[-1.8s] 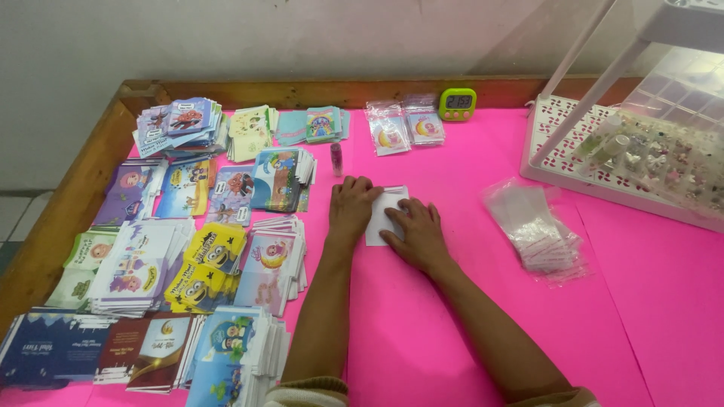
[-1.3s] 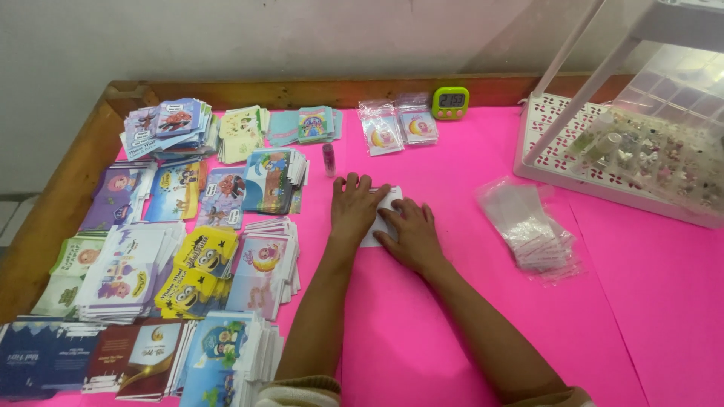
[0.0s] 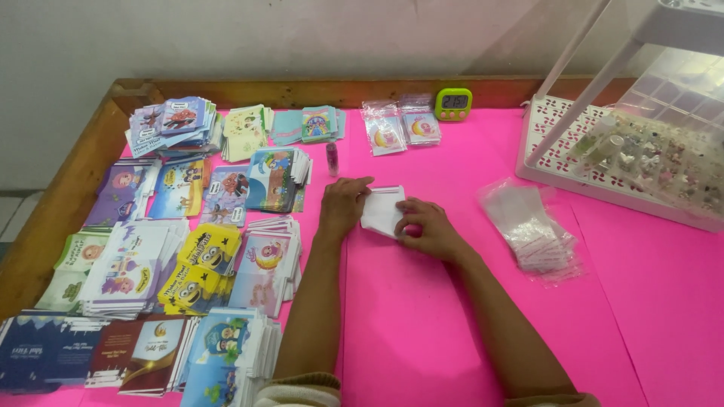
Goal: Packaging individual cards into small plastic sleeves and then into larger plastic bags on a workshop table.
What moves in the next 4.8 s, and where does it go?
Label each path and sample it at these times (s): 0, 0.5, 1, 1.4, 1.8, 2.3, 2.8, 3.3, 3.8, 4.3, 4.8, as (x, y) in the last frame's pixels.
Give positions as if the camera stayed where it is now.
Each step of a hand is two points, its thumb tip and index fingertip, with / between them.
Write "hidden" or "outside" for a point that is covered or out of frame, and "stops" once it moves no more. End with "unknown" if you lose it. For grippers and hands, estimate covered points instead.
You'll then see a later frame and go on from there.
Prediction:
pink moon-print card envelope: (382, 211) (383, 212) (386, 207) (385, 205) (385, 206) (385, 206) (386, 207) (386, 207) (385, 210) (383, 187) (401, 197)
left hand: (360, 195)/(372, 181) (360, 195)/(370, 185) (366, 199)/(374, 181) (364, 198)/(371, 181) (359, 186)/(368, 176) (365, 196)/(369, 179) (385, 221)/(380, 185) (380, 203)/(376, 190) (379, 203)/(372, 196) (382, 191)/(381, 170) (399, 194)/(392, 174)
right hand: (400, 241)/(399, 233) (401, 227)/(401, 224) (412, 208)/(410, 205) (409, 217)/(412, 187) (404, 220)/(400, 216) (399, 223)/(394, 219) (398, 226)/(394, 220) (404, 219)/(406, 219) (402, 219)/(407, 203) (397, 224)/(406, 183) (414, 220)/(405, 191)

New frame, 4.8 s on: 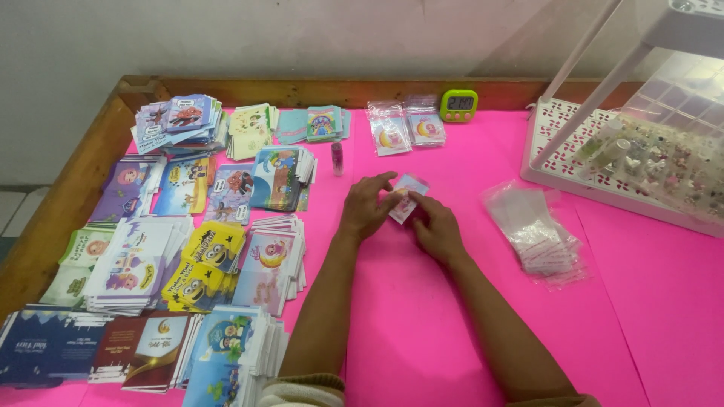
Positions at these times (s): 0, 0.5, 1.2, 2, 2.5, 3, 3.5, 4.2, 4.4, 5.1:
pink moon-print card envelope: (405, 198) (397, 196) (396, 196) (392, 196) (373, 176) (372, 173) (376, 179) (392, 186) stops
small clear plastic sleeve: hidden hidden hidden (402, 208) (419, 195) (416, 191) (403, 212) (412, 233) (410, 235) (408, 239)
small clear plastic sleeve: hidden hidden hidden (413, 188) (426, 187) (425, 183) stops
left hand: (403, 195)/(396, 174) (391, 199)/(388, 171) (388, 200)/(388, 168) (394, 190)/(391, 196) (373, 174)/(374, 176) (371, 173)/(376, 172) (379, 184)/(376, 185) (394, 189)/(394, 191) (395, 192)/(391, 194) (393, 188)/(389, 196)
right hand: (417, 221)/(409, 192) (443, 210)/(434, 188) (469, 198)/(462, 180) (405, 215)/(405, 226) (422, 207)/(416, 217) (424, 205)/(422, 214) (419, 225)/(409, 201) (415, 210)/(411, 204) (410, 212)/(406, 208) (409, 207)/(410, 204)

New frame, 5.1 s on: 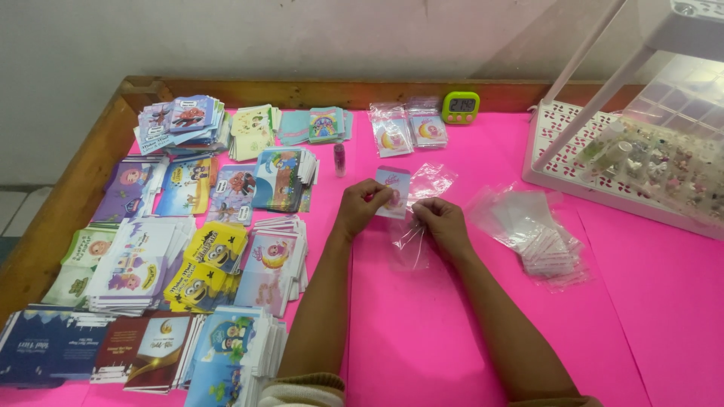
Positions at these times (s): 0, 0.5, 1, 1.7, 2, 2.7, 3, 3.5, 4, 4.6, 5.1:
pink moon-print card envelope: (393, 192) (395, 181) (392, 180) (391, 186) (392, 186) (397, 192) (401, 200) (403, 211) stops
small clear plastic sleeve: (409, 241) (408, 240) (405, 235) (407, 234) (408, 233) (407, 232) (407, 233) (409, 231) (408, 225) (407, 221) (406, 217)
left hand: (395, 190)/(391, 198) (405, 202)/(401, 181) (394, 198)/(390, 180) (395, 199)/(388, 189) (395, 199)/(388, 187) (389, 197)/(384, 161) (394, 196)/(394, 173) (393, 193)/(395, 183) (390, 185)/(393, 185) (395, 193)/(393, 182) (390, 188)/(388, 185)
right hand: (411, 209)/(412, 207) (407, 211)/(410, 209) (407, 211)/(419, 200) (411, 210)/(418, 195) (410, 211)/(416, 197) (409, 213)/(417, 191) stops

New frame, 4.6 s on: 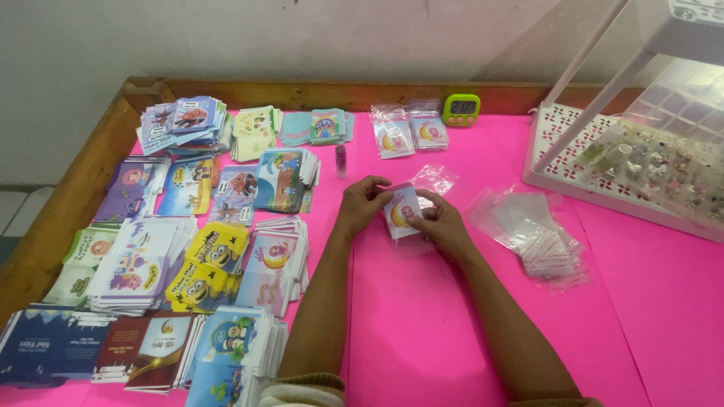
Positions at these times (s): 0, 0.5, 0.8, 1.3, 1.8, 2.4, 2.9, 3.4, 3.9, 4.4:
small clear plastic sleeve: (407, 223) (405, 219) (405, 215) (405, 214) (403, 210) (404, 212) (405, 212) (404, 214) (406, 216) (410, 201)
right hand: (408, 222)/(415, 193) (411, 216)/(417, 192) (411, 216)/(416, 192) (412, 215)/(415, 191) (409, 224)/(414, 191) (411, 223)/(415, 193) (407, 223)/(414, 191) (411, 219)/(416, 190) (410, 220)/(416, 191) (417, 209)/(425, 184)

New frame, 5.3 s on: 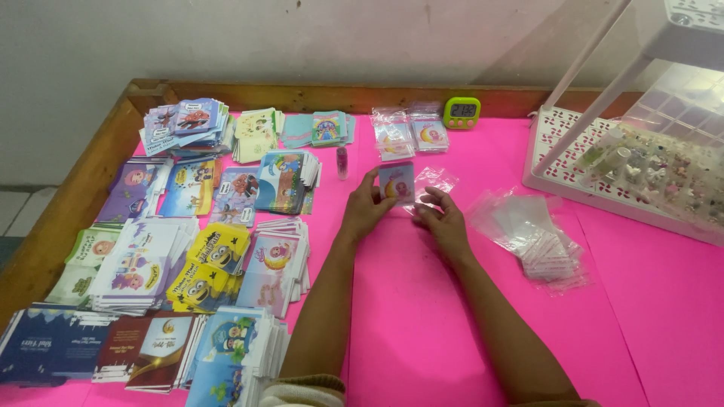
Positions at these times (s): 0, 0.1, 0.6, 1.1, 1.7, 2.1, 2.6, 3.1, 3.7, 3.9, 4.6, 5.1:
pink moon-print card envelope: (396, 184) (387, 178) (386, 176) (387, 158) (397, 143) (394, 140) stops
small clear plastic sleeve: (396, 181) (386, 175) (385, 173) (387, 153) (395, 139) (392, 135) stops
pink moon-print card envelope: (269, 276) (269, 276) (269, 276) (269, 276) (269, 276) (269, 276) (269, 276) (269, 276) (269, 276) (269, 276) (269, 276) (253, 285)
left hand: (395, 202)/(382, 168) (387, 196)/(365, 159) (388, 189)/(385, 176) (385, 180)/(382, 157) (400, 164)/(388, 146) (392, 155)/(390, 141) (394, 155)/(381, 134) (396, 166)/(375, 136) (380, 200)/(376, 173) (375, 206)/(376, 193) (291, 220)/(296, 216) (292, 242)/(289, 223)
right hand: (419, 212)/(426, 188) (416, 214)/(421, 193) (402, 226)/(404, 205) (399, 226)/(401, 214) stops

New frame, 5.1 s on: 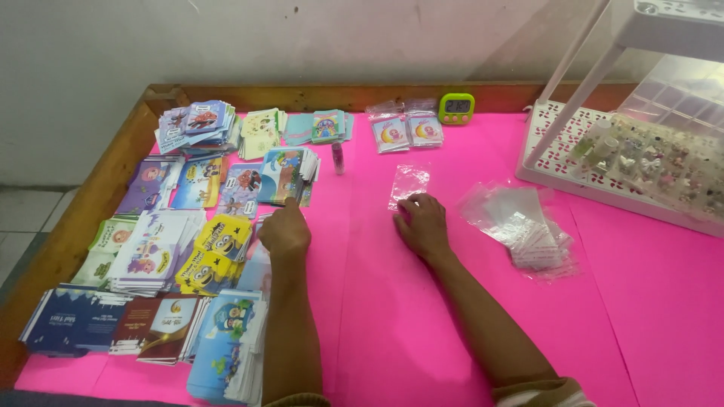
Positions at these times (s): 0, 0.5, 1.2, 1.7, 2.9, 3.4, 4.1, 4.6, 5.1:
pink moon-print card envelope: (256, 266) (256, 265) (386, 207) stops
small purple glue stick: (337, 157) (337, 157) (337, 157) (337, 157) (348, 166) (350, 172) (358, 170) (358, 179) (361, 186)
left hand: (295, 231)/(293, 212) (292, 214)/(290, 204) (356, 202)/(353, 174) (361, 192)/(350, 172) (345, 171)/(331, 161) (353, 173)/(343, 159) (361, 175)/(359, 156) (363, 180)/(362, 167) (363, 193)/(366, 174)
right hand: (397, 216)/(400, 205) (396, 215)/(399, 206) (410, 205)/(404, 189) (392, 220)/(393, 208) stops

